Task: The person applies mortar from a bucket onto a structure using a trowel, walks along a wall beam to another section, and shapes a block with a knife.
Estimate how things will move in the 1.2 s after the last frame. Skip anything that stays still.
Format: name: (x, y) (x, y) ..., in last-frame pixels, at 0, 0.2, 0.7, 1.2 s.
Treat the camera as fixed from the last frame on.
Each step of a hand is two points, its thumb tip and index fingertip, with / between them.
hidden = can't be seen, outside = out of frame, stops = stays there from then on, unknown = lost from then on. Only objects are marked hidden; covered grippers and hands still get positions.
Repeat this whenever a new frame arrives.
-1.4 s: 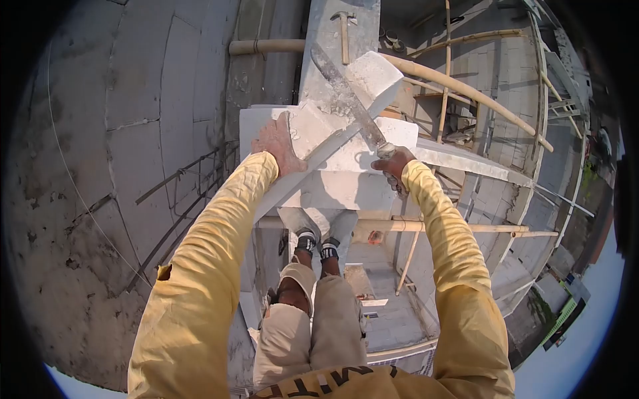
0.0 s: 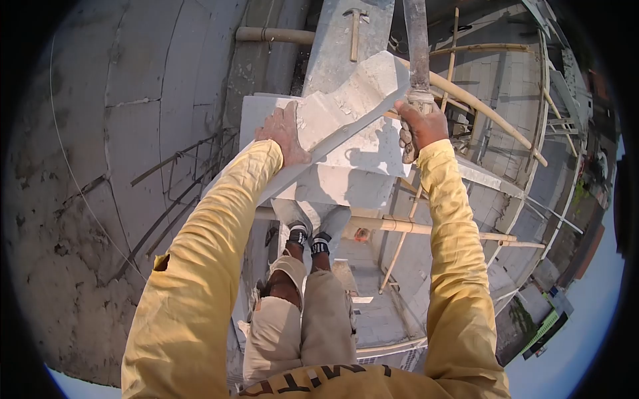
long machete knife: (418, 55) (357, 101) (328, 96) (332, 98)
right hand: (398, 104)/(401, 109) (369, 165)/(379, 163) (374, 160)/(387, 151) (374, 154)/(384, 144)

